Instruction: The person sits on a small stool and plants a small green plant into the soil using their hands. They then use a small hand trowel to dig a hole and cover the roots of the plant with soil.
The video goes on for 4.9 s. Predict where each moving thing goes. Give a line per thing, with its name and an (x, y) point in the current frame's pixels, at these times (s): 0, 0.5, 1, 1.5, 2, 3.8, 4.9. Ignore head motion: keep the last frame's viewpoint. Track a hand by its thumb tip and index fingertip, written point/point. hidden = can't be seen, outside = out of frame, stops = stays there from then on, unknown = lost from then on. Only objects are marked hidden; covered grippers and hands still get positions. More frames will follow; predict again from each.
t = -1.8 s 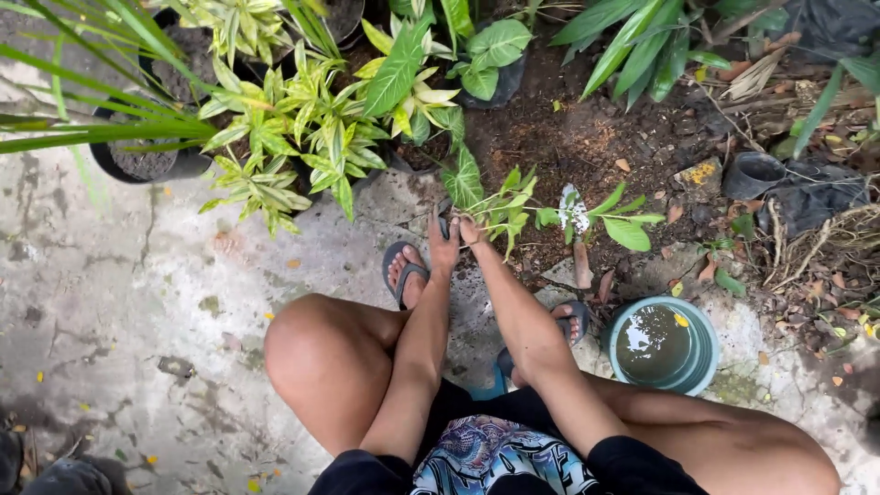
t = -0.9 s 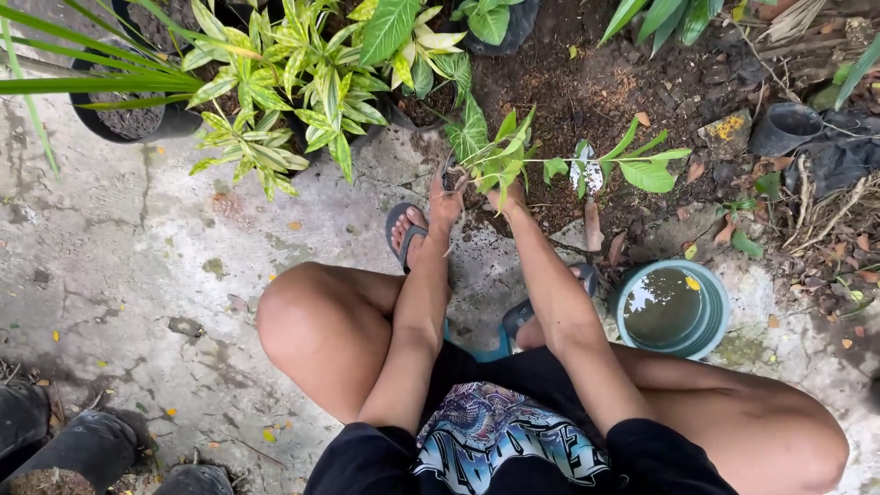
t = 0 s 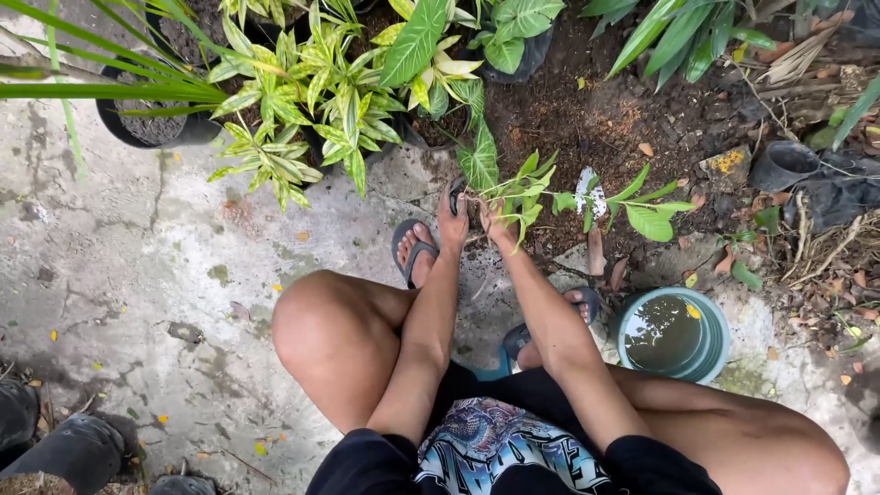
small black pot with leafy branching plant: (470, 205) (465, 187) (453, 189) (453, 187) (449, 189) (453, 201) (450, 192)
left hand: (456, 192)/(444, 178) (441, 179)/(437, 190) (421, 195)/(411, 178) (459, 194)/(421, 173) (455, 197)/(419, 186) (438, 179)/(427, 179) (413, 194)/(423, 209)
right hand: (505, 199)/(503, 196) (482, 186)/(483, 188) (477, 196)/(475, 183) (466, 181)/(488, 158) (482, 173)/(503, 172) (489, 198)/(473, 192) (492, 205)/(488, 196)

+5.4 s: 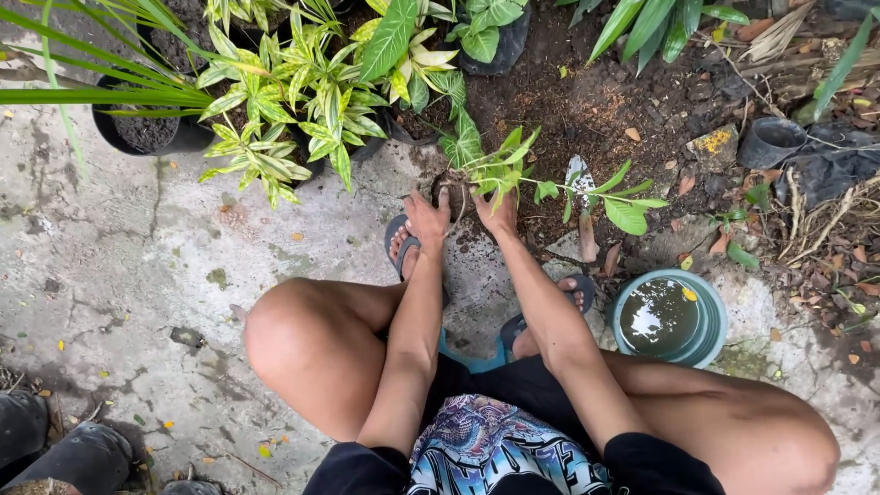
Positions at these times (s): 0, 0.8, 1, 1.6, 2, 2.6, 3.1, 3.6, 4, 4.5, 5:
small black pot with leafy branching plant: (455, 197) (464, 201) (465, 198) (464, 202) (464, 202) (466, 203) (465, 205) (444, 196) (401, 204) (356, 210) (349, 206)
left hand: (447, 191)/(415, 182) (439, 181)/(433, 183) (439, 186)/(434, 185) (489, 191)/(502, 214) (522, 174)/(528, 179) (438, 197)/(418, 205) (442, 204)/(441, 210) (422, 201)/(424, 210) (370, 206)/(375, 210) (327, 214)/(327, 215) (325, 220)/(336, 227)
right hand: (475, 191)/(493, 180) (482, 194)/(500, 178) (489, 198)/(509, 179) (512, 209)/(519, 190) (558, 205)/(557, 198) (486, 191)/(508, 186) (491, 201)/(491, 212) (471, 200)/(473, 205) (422, 196)/(423, 198) (371, 196)/(373, 197) (405, 201)/(414, 209)

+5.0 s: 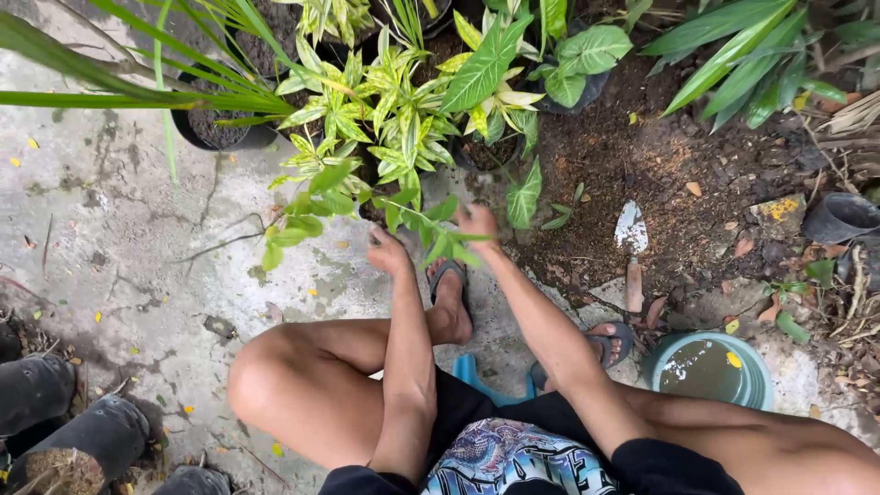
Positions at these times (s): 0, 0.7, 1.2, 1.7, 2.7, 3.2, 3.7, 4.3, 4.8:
small black pot with leafy branching plant: (386, 208) (386, 208) (407, 225) (388, 234) (396, 197) stops
left hand: (369, 224)/(378, 230) (367, 242)/(341, 229) (396, 222)/(391, 231) (369, 232)/(364, 234) (360, 265)/(389, 283) (819, 271)/(809, 214) (723, 224)/(735, 212) (724, 216)/(721, 186) (761, 246)/(759, 207)
right hand: (452, 215)/(459, 224) (447, 213)/(456, 211) (417, 217)/(424, 217) (401, 249)/(409, 240) (629, 211)/(610, 225) (873, 295)/outside (773, 238)/(785, 211) (759, 213)/(743, 180) (739, 258)/(730, 234)

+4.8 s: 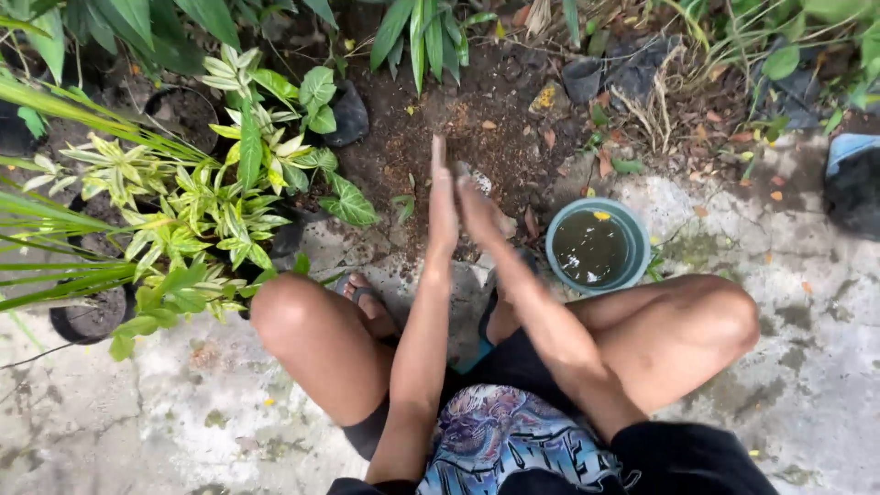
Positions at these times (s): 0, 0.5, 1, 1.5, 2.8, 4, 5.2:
hand trowel with wooden handle: (481, 186) (481, 186) (481, 186) (481, 186) (481, 186) (481, 186) (442, 214)
small green seedling: (404, 203) (404, 203) (404, 203) (406, 180) (426, 177) (418, 180) (390, 146)
left hand: (428, 162)/(432, 138) (389, 209)/(401, 208) (407, 260)/(417, 268) (418, 262)/(419, 269) (437, 269)/(449, 268) (434, 269)/(446, 268) (455, 227)/(448, 224)
right hand: (455, 175)/(456, 164) (446, 219)/(450, 212) (464, 202)/(478, 209) (413, 192)/(423, 180) (418, 187)/(423, 186) (412, 187)/(421, 194) (418, 187)/(438, 199)

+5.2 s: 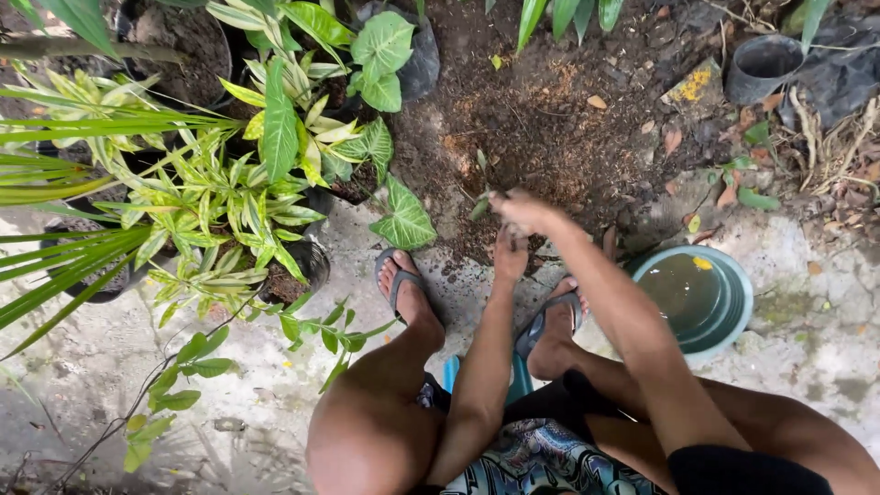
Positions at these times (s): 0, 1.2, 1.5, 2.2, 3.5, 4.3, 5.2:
hand trowel with wooden handle: (512, 227) (464, 204) (453, 198) (497, 170) (477, 188) (533, 188) (517, 180)
small green seedling: (481, 190) (481, 190) (481, 190) (485, 196) (477, 187) (477, 198) (474, 144)
left hand: (520, 236)/(510, 223) (442, 235)/(453, 223) (432, 241)/(438, 236) (488, 206)/(476, 203) (466, 200)/(465, 199) (492, 189)/(473, 193) (461, 158)/(461, 154)
right hand: (493, 198)/(511, 204) (472, 193)/(477, 220) (465, 200)/(459, 214) (533, 169)/(543, 183) (490, 203)/(494, 223) (556, 194)/(559, 185) (558, 180)/(560, 184)

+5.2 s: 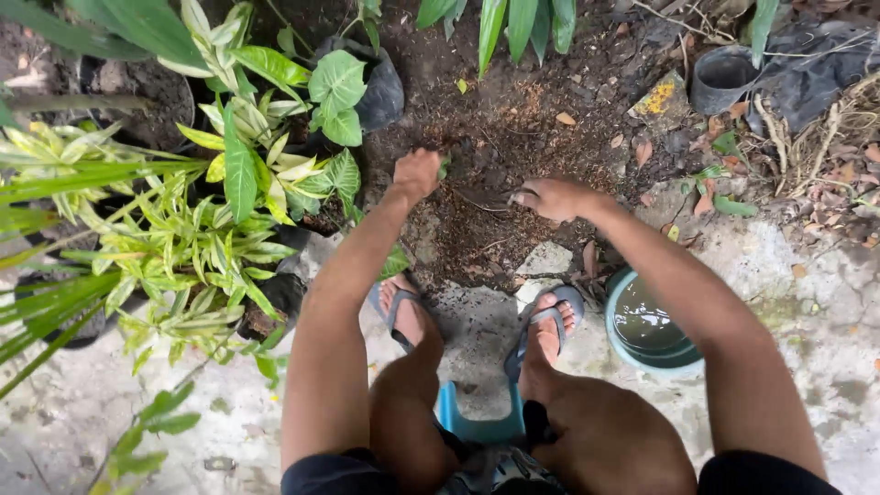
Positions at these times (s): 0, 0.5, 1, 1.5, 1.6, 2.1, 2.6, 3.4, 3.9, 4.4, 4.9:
hand trowel with wooden handle: (488, 201) (478, 211) (482, 206) (465, 218) (464, 215) (455, 223) (514, 214) (470, 206) (491, 193) (467, 160) (472, 142)
small green seedling: (441, 168) (433, 161) (427, 158) (429, 161) (427, 157) (429, 157) (425, 152) (420, 153) (424, 182) (453, 197) (453, 197)
left hand: (436, 178)/(436, 174) (445, 168)/(441, 168) (442, 166)/(415, 146) (446, 168)/(432, 161) (444, 170)/(431, 162) (445, 169)/(433, 159) (439, 160)/(428, 153) (435, 159)/(424, 153) (439, 192)/(432, 192) (454, 213)/(455, 188) (419, 182)/(428, 174)
right hand: (527, 200)/(530, 203) (517, 204)/(523, 212) (517, 201)/(525, 204) (493, 222)/(502, 217) (484, 229)/(493, 223) (470, 236)/(480, 227) (533, 230)/(531, 238) (512, 239)/(506, 245) (521, 213)/(523, 200) (500, 201)/(489, 189) (512, 160)/(520, 158)

